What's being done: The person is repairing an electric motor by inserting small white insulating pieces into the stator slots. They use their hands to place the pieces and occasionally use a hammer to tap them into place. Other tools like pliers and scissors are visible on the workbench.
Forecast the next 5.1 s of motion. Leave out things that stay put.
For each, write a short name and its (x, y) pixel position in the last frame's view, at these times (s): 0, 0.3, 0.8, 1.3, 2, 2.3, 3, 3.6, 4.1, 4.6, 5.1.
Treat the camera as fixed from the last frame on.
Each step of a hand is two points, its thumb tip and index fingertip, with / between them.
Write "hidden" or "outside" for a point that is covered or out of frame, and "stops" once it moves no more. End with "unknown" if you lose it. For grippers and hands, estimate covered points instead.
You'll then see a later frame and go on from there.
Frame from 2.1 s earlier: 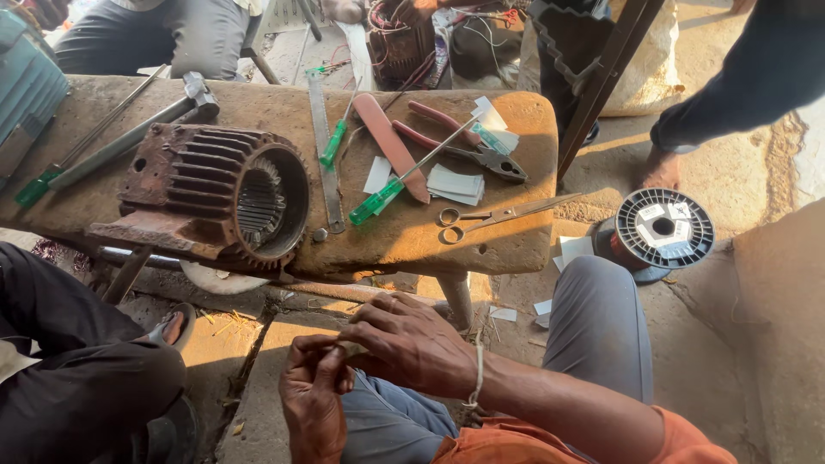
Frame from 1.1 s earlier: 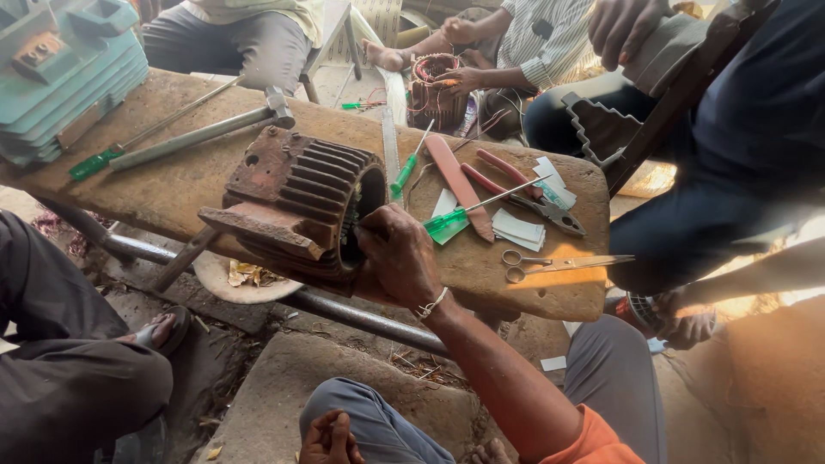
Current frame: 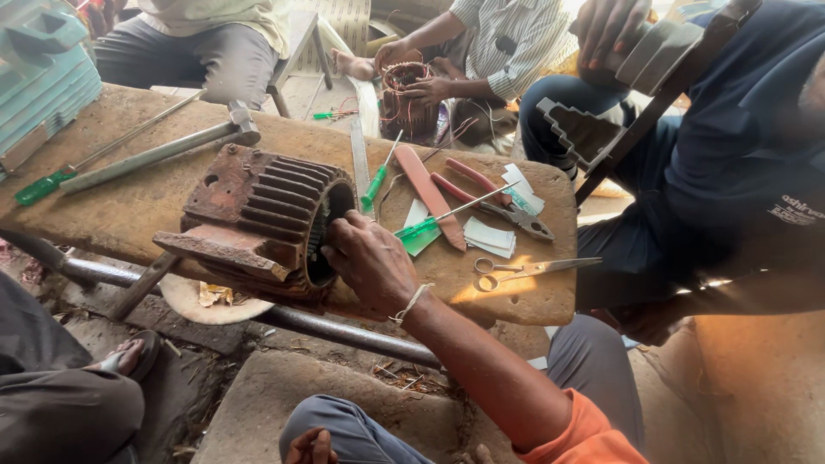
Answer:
left hand: (325, 400)/(317, 397) (330, 417)/(328, 417) (329, 415)/(329, 416) (336, 405)/(334, 408) (187, 250)/(182, 259) (199, 217)/(202, 221) (199, 214)/(207, 208) (198, 223)/(209, 211) (195, 222)/(210, 205) (201, 225)/(218, 202) (204, 219)/(224, 188)
right hand: (324, 251)/(336, 241) (337, 250)/(345, 244) (325, 252)/(338, 250) (336, 250)/(339, 241) (339, 246)/(350, 238) (341, 248)/(351, 237) (342, 247)/(351, 239) (340, 249)/(353, 238) (339, 250)/(350, 239) (334, 253)/(338, 245) (342, 242)/(345, 233)

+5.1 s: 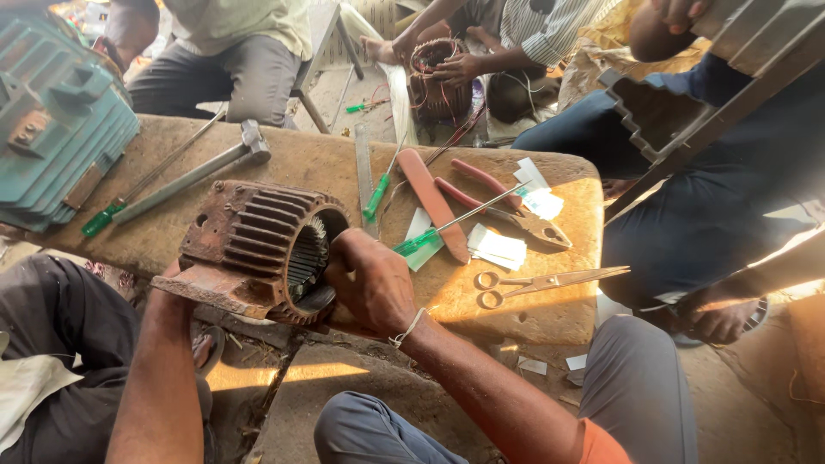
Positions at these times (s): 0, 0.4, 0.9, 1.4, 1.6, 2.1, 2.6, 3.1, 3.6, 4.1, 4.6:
rusty finned motor stator housing: (260, 251) (266, 251) (266, 251) (274, 249) (303, 238) (296, 224) (284, 221) (300, 225) (262, 248) stops
left hand: (219, 242)/(237, 209) (203, 314)/(213, 333) (318, 398)/(286, 395) (271, 293)/(227, 265) (334, 223)/(281, 233) (308, 121)/(291, 143) (297, 123)/(287, 147) (316, 155)/(288, 148) (236, 270)/(221, 230) (209, 292)/(199, 235) (217, 290)/(207, 237)
right hand: (333, 263)/(336, 253) (343, 242)/(345, 236) (354, 264)/(356, 249) (400, 242)/(399, 232) (404, 236)/(406, 219) (399, 238)/(405, 220) (395, 235)/(401, 217) (393, 235)/(401, 217) (387, 240)/(390, 225) (373, 248)/(377, 231) (368, 249)/(375, 233)

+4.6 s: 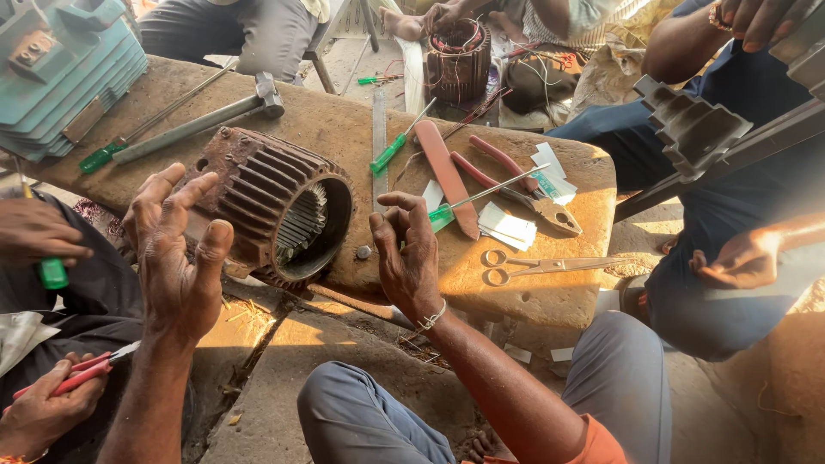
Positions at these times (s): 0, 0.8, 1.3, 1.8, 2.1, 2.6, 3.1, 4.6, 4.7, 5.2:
rusty finned motor stator housing: (267, 206) (260, 211) (260, 211) (262, 209) (286, 184) (285, 194) stops
left hand: (223, 235)/(214, 184) (196, 269)/(123, 200) (321, 391)/(288, 363) (260, 258)/(182, 228) (238, 217)/(234, 180) (237, 244)/(232, 210) (244, 335)/(191, 322) (423, 413)/(422, 402) (415, 413)/(416, 412) (437, 411)/(433, 392)
right hand: (374, 216)/(382, 201) (361, 232)/(369, 213) (352, 280)/(362, 272) (360, 280)/(365, 269) (355, 289)/(360, 277) (361, 284)/(366, 273) (529, 238)/(522, 225) (510, 202)/(504, 196) (519, 213)/(516, 206) (453, 406)/(444, 387)

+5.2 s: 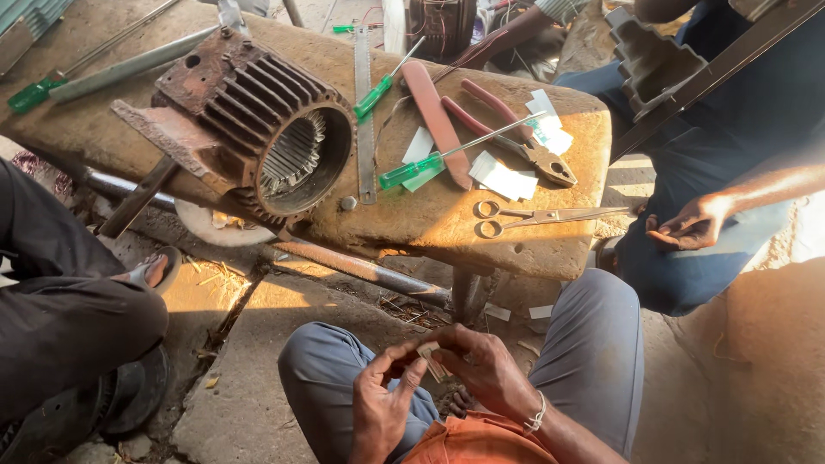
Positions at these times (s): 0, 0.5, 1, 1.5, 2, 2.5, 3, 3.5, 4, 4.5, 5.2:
small white insulating paper piece: (429, 352) (430, 362) (424, 373) hidden hidden hidden hidden hidden (426, 369) (425, 364) (437, 381)
left hand: (421, 364)/(417, 347) (424, 370)/(420, 361) (423, 380)/(422, 367) (412, 379)/(415, 370) unknown
right hand: (438, 358)/(429, 341) (442, 353)/(438, 348) (434, 377)/(434, 364) (436, 382)/(433, 373) (431, 377)/(435, 376) (431, 373)/(426, 367) (430, 375)/(426, 368) (432, 376)/(427, 369) (435, 370)/(429, 370) (437, 365)/(436, 372) (440, 366)/(440, 374)

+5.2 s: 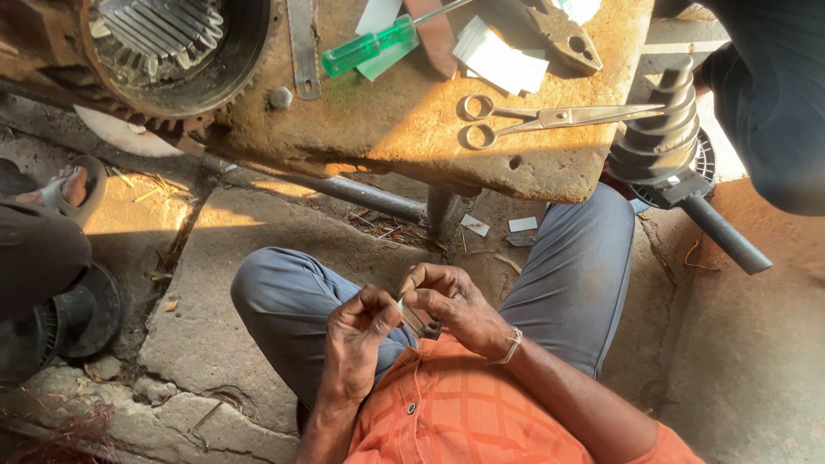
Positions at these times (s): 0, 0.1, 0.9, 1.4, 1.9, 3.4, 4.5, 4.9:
small white insulating paper piece: (407, 311) (407, 311) (402, 286) (397, 305) (398, 306) (391, 299) (407, 318) (386, 273)
left hand: (396, 310)/(396, 307) (395, 310)/(396, 308) (375, 296)/(374, 288) (391, 301)/(390, 293) (388, 304)/(389, 290) (388, 301)/(388, 295) (389, 312)/(393, 308) (376, 274)/(369, 266)
right hand: (409, 297)/(410, 304) (410, 297)/(409, 303) (421, 279)/(412, 269) (405, 302)/(400, 291) (403, 304)/(401, 298) (402, 301)/(398, 292) (407, 298)/(407, 304) (465, 237)/(461, 218)

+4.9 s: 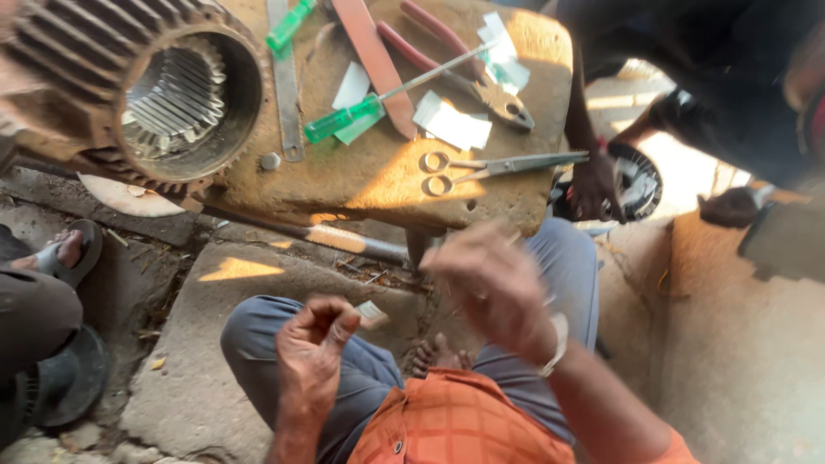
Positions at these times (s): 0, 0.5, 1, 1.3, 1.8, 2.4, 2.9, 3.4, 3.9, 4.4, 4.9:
metal scissors: (490, 166) (503, 212) (557, 161) (560, 156) (545, 157) (539, 153) (539, 139) (538, 159) (550, 161) stops
small white insulating paper piece: (370, 313) (430, 182) (457, 178) (462, 169) (470, 172) (470, 173) (469, 171) (470, 172) (471, 164) (477, 156) (479, 172)
left hand: (360, 315)/(353, 308) (427, 206)/(428, 183) (490, 239)/(481, 190) (491, 233)/(482, 178) (474, 230)/(492, 184) (469, 226)/(490, 187) (468, 224)/(484, 181) (469, 222)/(485, 185) (519, 235)/(481, 168) (475, 200)/(477, 197) (460, 200)/(461, 189)
right hand: (434, 273)/(429, 256) (494, 232)/(481, 203) (514, 169)/(518, 133) (513, 166)/(531, 127) (508, 166)/(526, 142) (502, 157)/(522, 145) (500, 140)/(521, 130) (501, 170)/(517, 157) (524, 146)/(538, 139) (527, 147)/(544, 137) (517, 153)/(534, 143)

